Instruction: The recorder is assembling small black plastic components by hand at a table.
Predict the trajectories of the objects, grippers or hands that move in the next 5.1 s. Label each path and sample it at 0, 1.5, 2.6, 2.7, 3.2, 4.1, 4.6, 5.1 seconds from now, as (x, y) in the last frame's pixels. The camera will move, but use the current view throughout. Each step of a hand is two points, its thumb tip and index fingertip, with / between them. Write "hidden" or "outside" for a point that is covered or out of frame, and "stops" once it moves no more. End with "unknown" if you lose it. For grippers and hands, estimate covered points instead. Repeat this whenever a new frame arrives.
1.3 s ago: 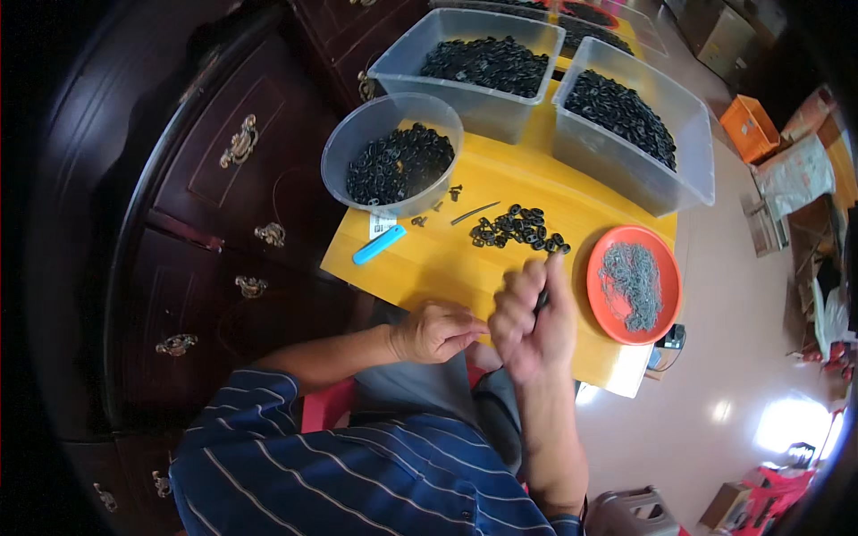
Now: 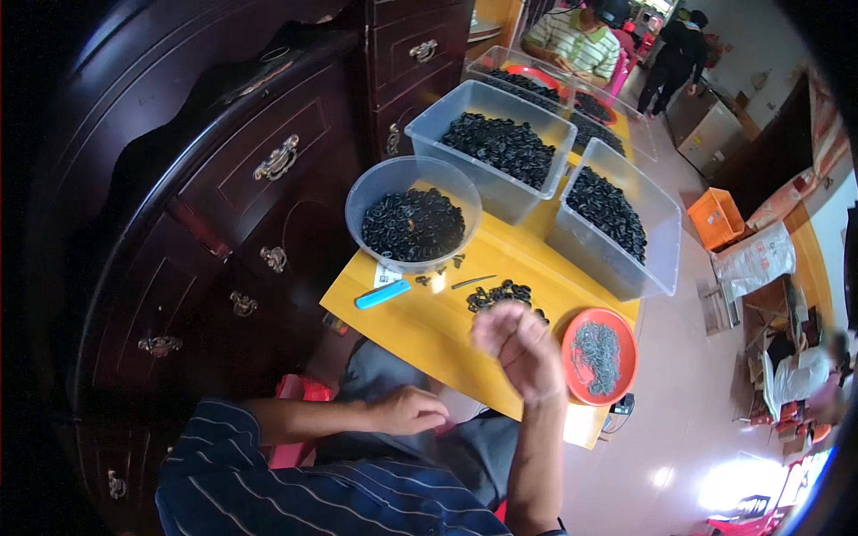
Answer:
left hand: (442, 422)/(444, 417) (372, 392)/(373, 400) (372, 336)/(373, 345) (341, 344)/(342, 354) (329, 344)/(320, 350) (495, 315)/(512, 288) (498, 324)/(519, 308) (570, 344)/(578, 333)
right hand: (532, 321)/(493, 310) (536, 449)/(534, 450) (536, 428)/(537, 427) (531, 440)/(533, 439) (515, 449)/(523, 450) (449, 434)/(452, 426) (450, 431)/(457, 422) (449, 426)/(452, 414)

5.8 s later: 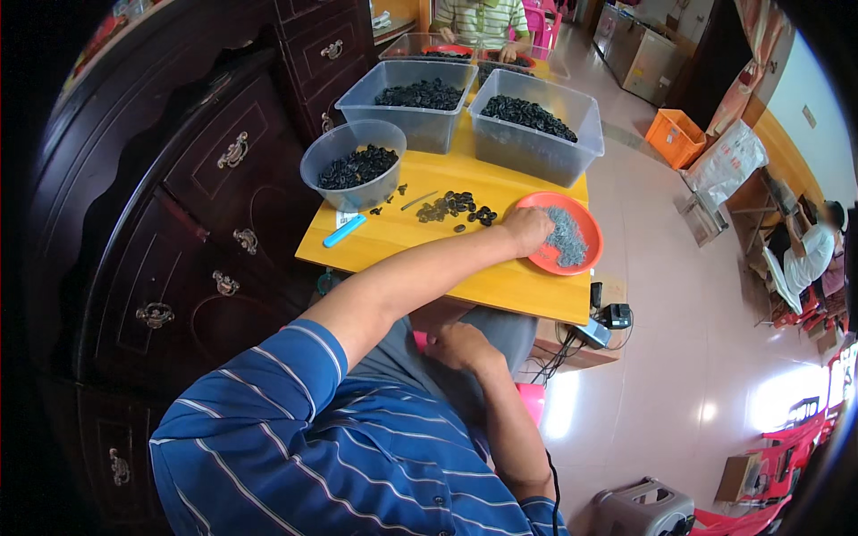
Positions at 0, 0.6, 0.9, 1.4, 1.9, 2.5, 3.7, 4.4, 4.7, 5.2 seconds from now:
left hand: (541, 231)/(540, 234) (534, 256)/(534, 258) (535, 245)/(534, 246) (442, 232)/(439, 231) (468, 229)/(466, 228) (523, 236)/(521, 236) (511, 229)/(511, 228) (401, 235)/(399, 236) stops
right hand: (431, 348)/(435, 341) (431, 350)/(437, 345) (432, 353)/(436, 344) (431, 350)/(434, 343) (430, 350)/(432, 340) (431, 349)/(434, 339) (430, 345)/(432, 336) (445, 226)/(450, 219) (437, 219)/(442, 213) (427, 217)/(433, 215)

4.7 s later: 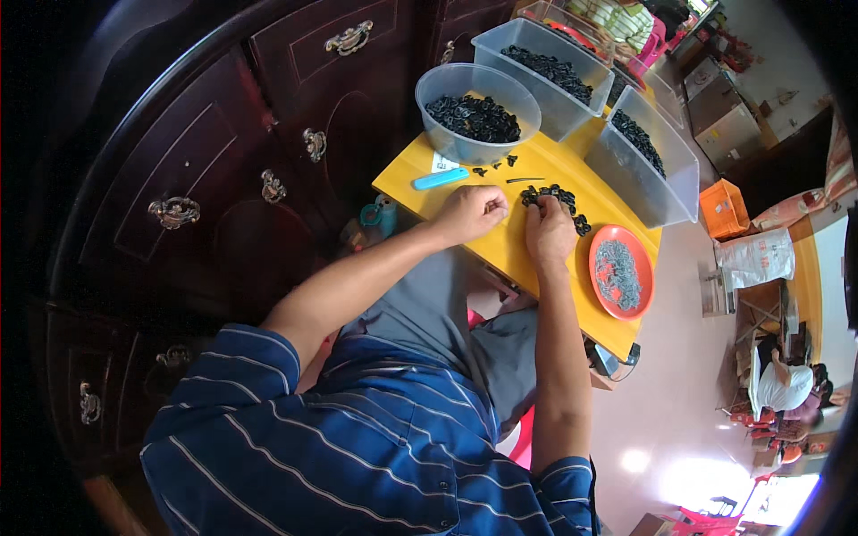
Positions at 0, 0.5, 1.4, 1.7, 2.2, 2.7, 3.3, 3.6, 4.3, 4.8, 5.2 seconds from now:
small black oval plastic piece: hidden hidden hidden hidden (535, 229) (531, 229) (533, 229) (533, 230) (564, 248) (565, 248) (558, 245)
left hand: (504, 212)/(500, 210) (504, 214)/(499, 213) (503, 219)/(499, 217) (502, 214)/(500, 213) (524, 214)/(524, 214) (526, 217)/(525, 218) (528, 218)/(525, 219) (527, 218)/(525, 220) (550, 224)/(559, 213) (547, 233)/(547, 228) (551, 233)/(552, 229)
right hand: (535, 206)/(541, 202) (527, 201)/(532, 201) (525, 220)/(531, 217) (525, 231)/(530, 230) (536, 231)/(536, 226) (533, 232)/(535, 228) (534, 232)/(539, 228) (533, 232)/(538, 230) (567, 251)/(572, 247) (570, 250)/(573, 247) (562, 247)/(564, 243)

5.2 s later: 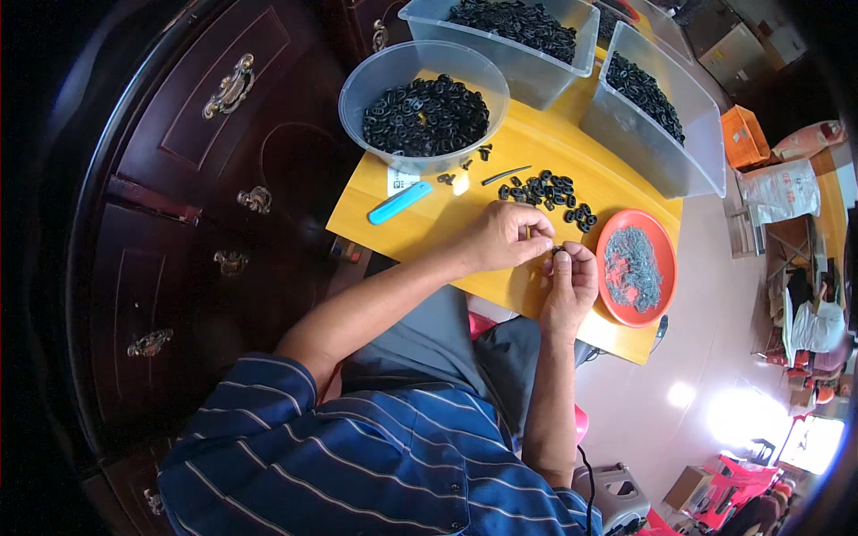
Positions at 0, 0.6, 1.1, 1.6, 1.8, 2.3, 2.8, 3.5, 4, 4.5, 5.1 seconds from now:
small black oval plastic piece: (558, 251) (550, 248) (562, 249) (566, 251) (566, 251) (577, 233) (567, 236) (554, 239) (548, 240) stops
small black oval plastic piece: hidden hidden hidden (541, 239) (538, 238) hidden hidden (544, 219) (544, 225) (541, 227) (538, 217)
left hand: (546, 241)/(547, 235) (545, 241)/(541, 240) (547, 232)/(550, 224) (539, 241)/(544, 229) (537, 239)/(536, 232) (556, 271)/(556, 263) (555, 274)/(562, 269) (541, 218)/(551, 214) (539, 222)/(548, 218) stops
right hand: (562, 253)/(565, 247) (550, 252)/(550, 248) (566, 252)/(570, 246) (572, 254)/(578, 247) (571, 254)/(578, 247) (585, 237)/(588, 227) (583, 227)/(585, 217) (558, 241)/(561, 234) (551, 242)/(553, 234) stops

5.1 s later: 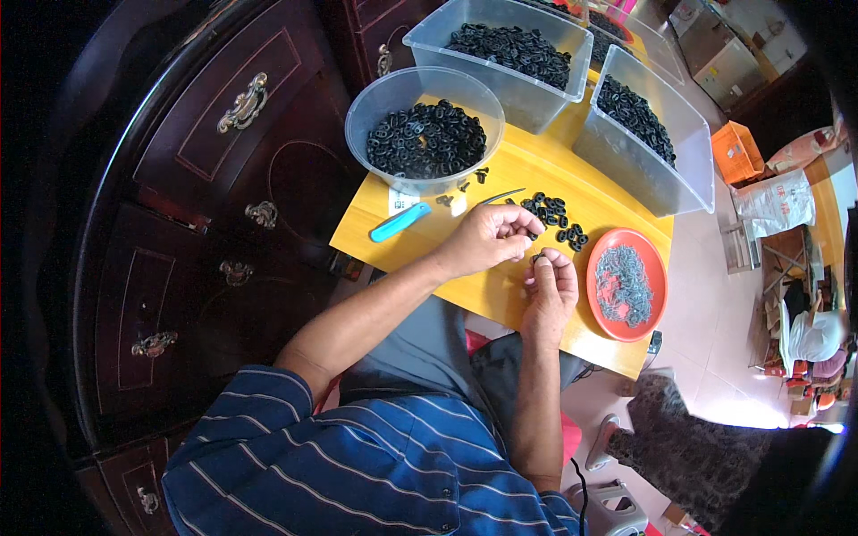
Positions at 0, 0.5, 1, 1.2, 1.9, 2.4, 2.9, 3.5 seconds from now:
left hand: (528, 239)/(538, 236) (528, 232)/(532, 233) (528, 235)/(539, 235) (527, 236)/(538, 231) (527, 253)/(537, 243) stops

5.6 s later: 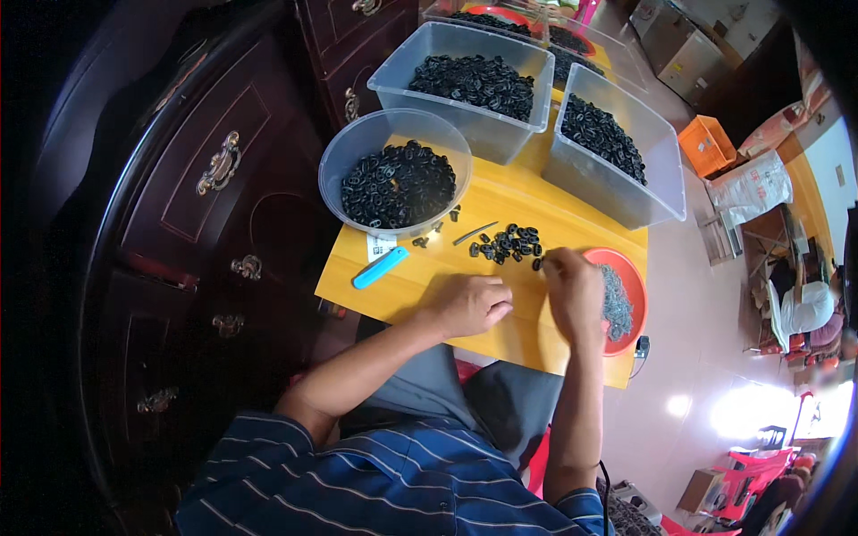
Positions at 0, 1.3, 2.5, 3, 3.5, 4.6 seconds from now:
left hand: (509, 307)/(502, 305) (507, 292)/(501, 291) (501, 283)/(497, 286) (501, 282)/(497, 287) (501, 283)/(496, 286) (494, 276)/(494, 278)
right hand: (553, 264)/(553, 261) (521, 277)/(526, 275) (586, 301)/(591, 303) (587, 300)/(590, 307) (588, 298)/(592, 301) (559, 288)/(559, 288)

